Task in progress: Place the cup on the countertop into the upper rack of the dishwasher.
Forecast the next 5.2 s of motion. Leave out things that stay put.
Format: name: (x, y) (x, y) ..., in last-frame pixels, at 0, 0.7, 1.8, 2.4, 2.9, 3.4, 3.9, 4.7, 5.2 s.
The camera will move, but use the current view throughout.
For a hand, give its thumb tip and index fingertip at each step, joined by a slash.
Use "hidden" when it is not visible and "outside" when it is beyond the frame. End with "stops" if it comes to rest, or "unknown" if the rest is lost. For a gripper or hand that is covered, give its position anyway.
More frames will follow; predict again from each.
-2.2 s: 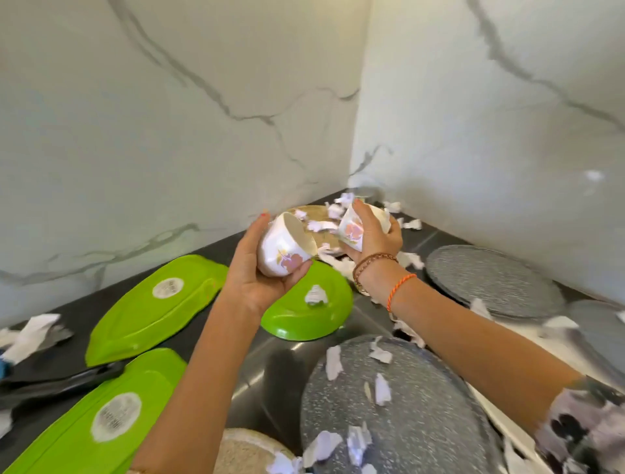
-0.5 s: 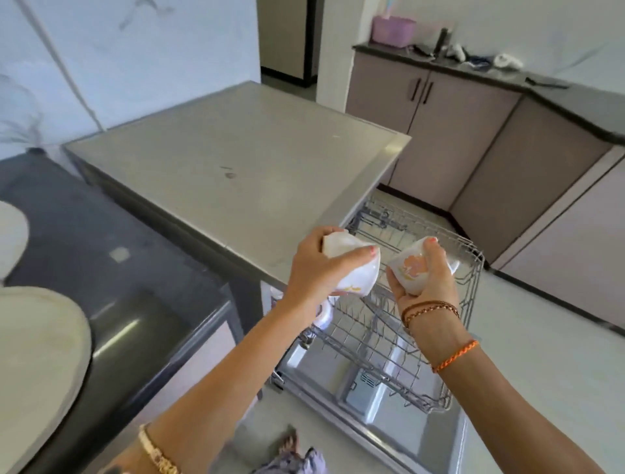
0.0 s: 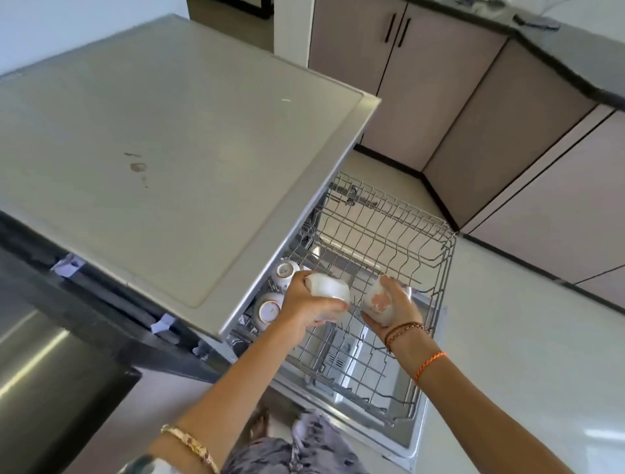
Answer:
white cup with pink and yellow flowers: (328, 292) (316, 285) (316, 289) (316, 290) (317, 287) (307, 292) (307, 292) hidden hidden
white cup with pink flower: (383, 301) (363, 293) (342, 298) (339, 302) (346, 300) (342, 319) stops
left hand: (344, 307)/(322, 276) (326, 297)/(310, 268) (315, 296)/(312, 274) (309, 301)/(309, 274) (316, 299)/(313, 281) (316, 258)/(319, 251) unknown
right hand: (375, 275)/(382, 287) (351, 289)/(366, 289) (331, 313)/(338, 285) (325, 321)/(337, 291) (337, 313)/(346, 281) (372, 192)/(378, 191) unknown

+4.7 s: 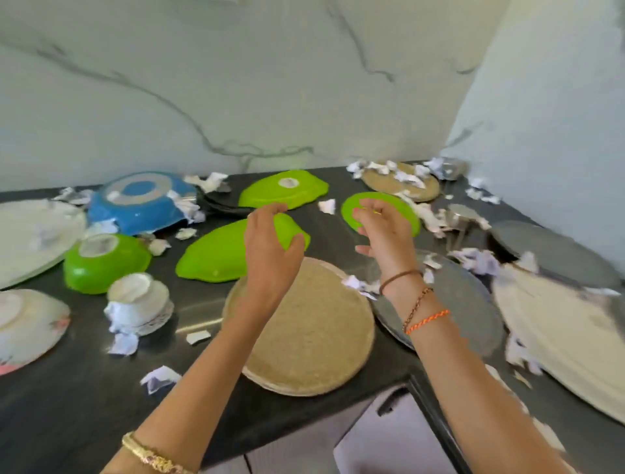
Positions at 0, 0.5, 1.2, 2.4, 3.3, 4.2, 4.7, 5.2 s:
small green bowl: (105, 261) (105, 261) (105, 252) (107, 198) (568, 396) hidden hidden hidden
white cup with dark patterned band: (140, 304) (140, 304) (164, 274) (252, 227) outside hidden hidden hidden
left hand: (296, 234)/(283, 207) (116, 250)/(116, 233) (114, 256)/(91, 244) (127, 180)/(127, 188) (613, 386)/(595, 384) unknown
right hand: (354, 207)/(357, 201) (146, 305)/(153, 254) (142, 293)/(155, 247) (233, 217)/(261, 208) outside unknown

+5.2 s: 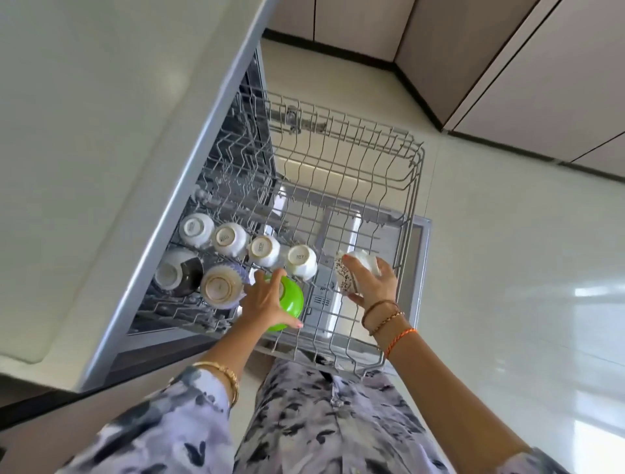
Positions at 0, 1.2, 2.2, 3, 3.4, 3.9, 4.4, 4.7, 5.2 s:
small green bowl: (283, 302) (286, 303) (285, 304) (286, 303) (286, 305) (286, 304) (286, 304) (287, 306) (289, 347)
white cup with dark patterned band: (356, 271) (349, 273) (332, 264) (328, 275) (341, 259) (333, 271) (338, 271) (341, 277) (356, 335)
left hand: (299, 327)/(283, 276) (299, 329)/(284, 277) (285, 307)/(280, 279) (287, 307)/(281, 278) (287, 308)/(282, 279) (286, 306)/(281, 279) (286, 305)/(282, 278) (283, 300)/(279, 277) (245, 315)/(250, 324)
right hand: (343, 256)/(366, 255) (332, 270)/(358, 251) (325, 276)/(329, 250) (316, 286)/(322, 260) (322, 267)/(336, 245) (319, 281)/(328, 257) (319, 283)/(335, 256) (345, 270)/(352, 257) (293, 253)/(315, 280)

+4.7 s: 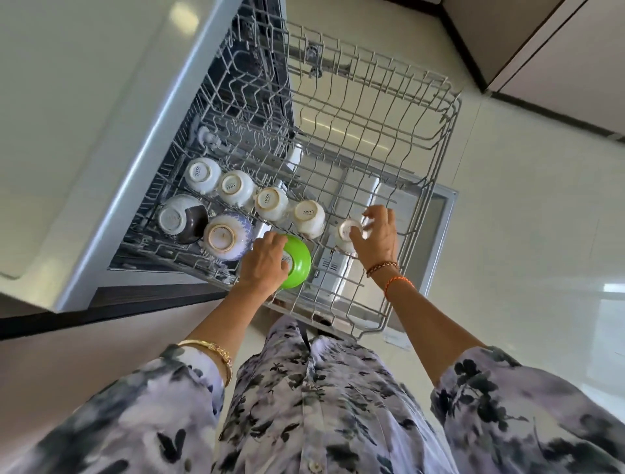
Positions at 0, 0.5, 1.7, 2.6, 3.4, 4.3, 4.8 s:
left hand: (286, 254)/(284, 230) (236, 257)/(244, 269) unknown
right hand: (354, 228)/(363, 215) (290, 192)/(314, 226) unknown

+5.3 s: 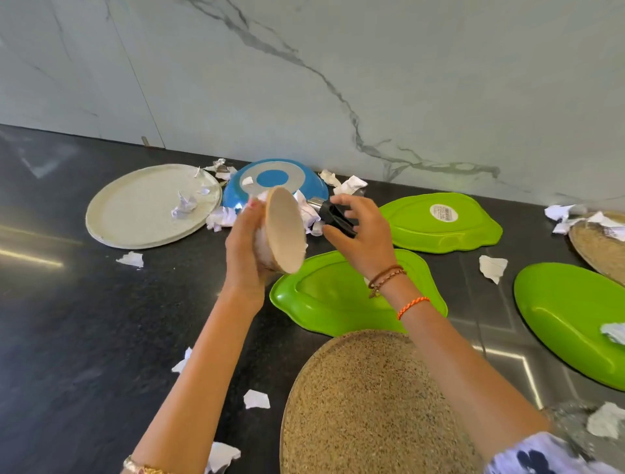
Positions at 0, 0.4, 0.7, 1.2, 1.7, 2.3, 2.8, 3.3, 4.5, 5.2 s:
white floral bowl: (279, 231) (322, 258) outside hidden hidden hidden hidden hidden hidden hidden
left hand: (262, 198)/(270, 194) (281, 217)/(343, 223) (519, 346)/(623, 433) unknown
right hand: (323, 224)/(329, 201) (367, 238)/(365, 211) outside unknown

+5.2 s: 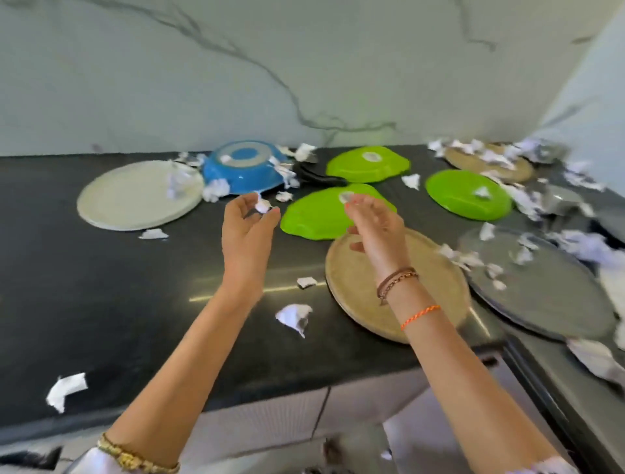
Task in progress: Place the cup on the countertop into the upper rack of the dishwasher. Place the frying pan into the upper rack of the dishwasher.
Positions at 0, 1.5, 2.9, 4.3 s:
blue frying pan with black handle: (246, 166) (285, 88) hidden hidden
left hand: (275, 206)/(259, 192) (255, 138)/(254, 146) unknown
right hand: (346, 204)/(345, 196) (345, 151)/(362, 124) unknown

